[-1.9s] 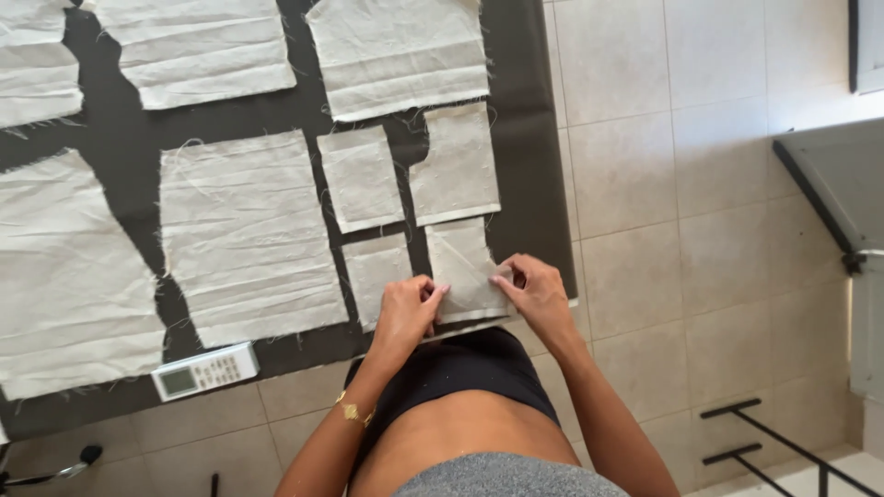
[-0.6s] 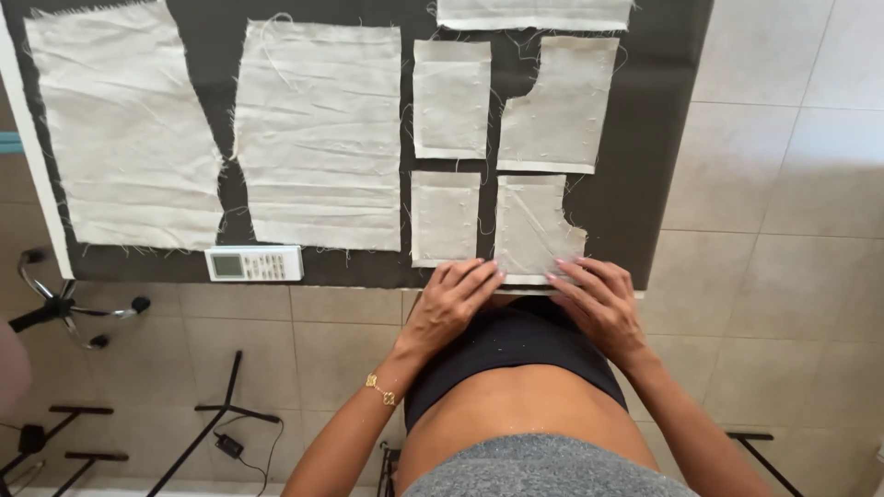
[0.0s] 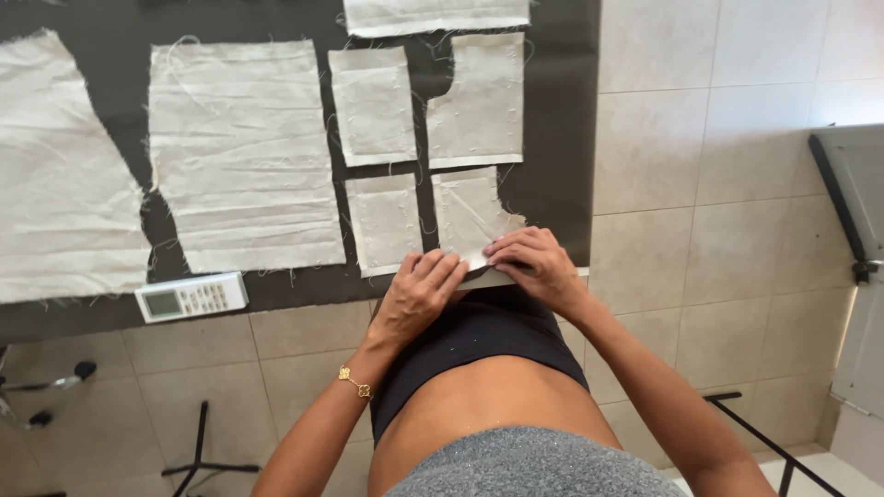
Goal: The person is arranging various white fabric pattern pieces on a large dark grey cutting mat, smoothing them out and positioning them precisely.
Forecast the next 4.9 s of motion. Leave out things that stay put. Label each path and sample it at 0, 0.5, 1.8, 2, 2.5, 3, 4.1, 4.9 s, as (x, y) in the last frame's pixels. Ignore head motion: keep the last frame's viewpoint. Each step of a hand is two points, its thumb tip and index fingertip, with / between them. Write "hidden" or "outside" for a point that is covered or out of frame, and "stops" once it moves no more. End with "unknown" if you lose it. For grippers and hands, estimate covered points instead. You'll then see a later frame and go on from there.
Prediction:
small notched white fabric piece: (471, 218) (468, 211) (478, 237) stops
left hand: (459, 277)/(467, 263) (450, 255)/(458, 250) (428, 182)/(443, 146) (415, 186)/(438, 144) (427, 179)/(441, 143) (385, 227)/(379, 189) (403, 240)/(401, 206) (347, 232)/(336, 204)
right hand: (492, 266)/(490, 265) (500, 255)/(495, 251) (513, 69)/(533, 40) (514, 63)/(532, 39) (511, 62)/(532, 41) (554, 177)/(563, 154) (533, 199)/(530, 192) (489, 203)/(499, 211)

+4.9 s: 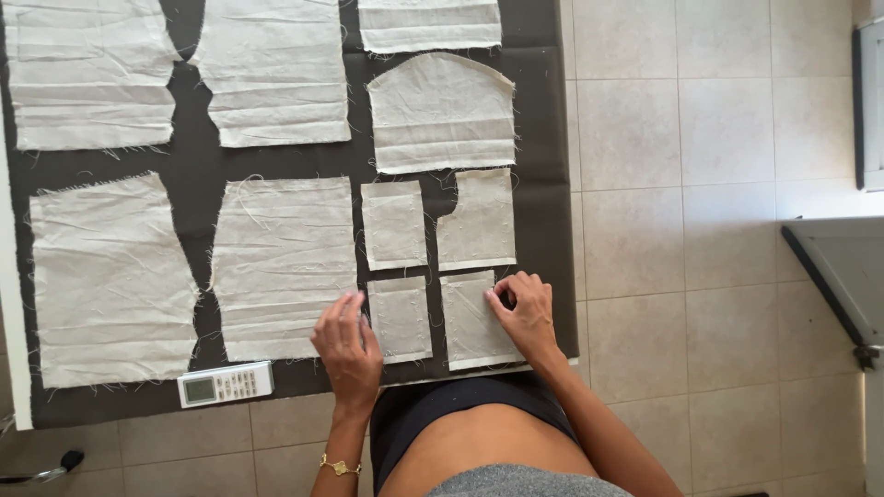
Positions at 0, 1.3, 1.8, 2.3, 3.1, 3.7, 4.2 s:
left hand: (366, 319)/(360, 296) (471, 298)/(466, 257) (475, 299)/(463, 256) (475, 301)/(465, 261) (282, 432)/(274, 403) (266, 310)/(247, 270) (279, 309)/(252, 268)
right hand: (488, 294)/(497, 301) (456, 266)/(470, 222) (456, 222)/(476, 176) (501, 270)/(508, 233) (346, 386)/(331, 375) (270, 258)/(251, 223) (233, 238)/(226, 197)

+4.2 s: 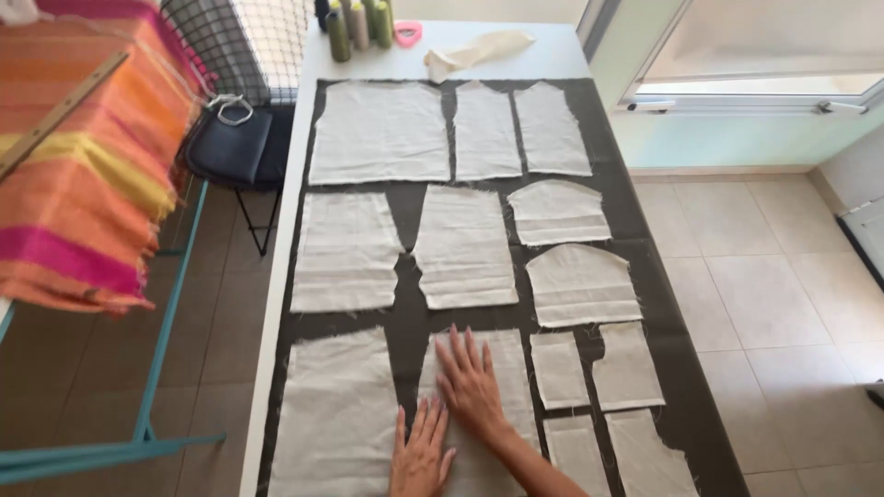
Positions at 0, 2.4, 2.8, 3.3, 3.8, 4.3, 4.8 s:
long cream fabric strip: (477, 54) (477, 54) (455, 53) (490, 52) outside (324, 39) (333, 128)
long cream fabric strip: (481, 51) (481, 51) (465, 57) (506, 69) (439, 3) (433, 108) (383, 243)
right hand: (437, 380)/(438, 346) (148, 25)/(146, 35) (409, 74)/(420, 62) (494, 29)/(499, 35) outside (419, 31)/(429, 44) (376, 259)/(380, 266)

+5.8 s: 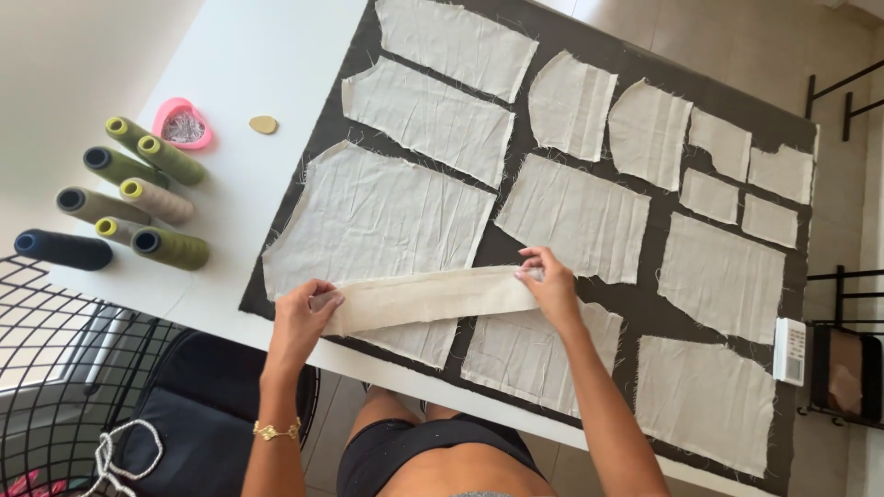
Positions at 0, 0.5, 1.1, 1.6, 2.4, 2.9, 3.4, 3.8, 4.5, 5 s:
long cream fabric strip: (428, 276) (402, 287) (435, 286) (394, 238) hidden hidden hidden hidden hidden hidden
long cream fabric strip: (430, 300) (412, 299) (438, 289) (406, 258) hidden hidden hidden hidden hidden hidden
yellow oval tailor's chalk: (262, 124) (262, 124) (262, 124) (262, 124) hidden hidden outside outside outside outside
left hand: (343, 302)/(338, 293) (324, 306)/(298, 278) (363, 297)/(353, 298) (369, 253)/(369, 208) (409, 182)/(412, 170) unknown
right hand: (516, 277)/(521, 254) (512, 281)/(522, 248) (513, 287)/(518, 283) (484, 275)/(448, 268) (419, 280)/(409, 268) unknown

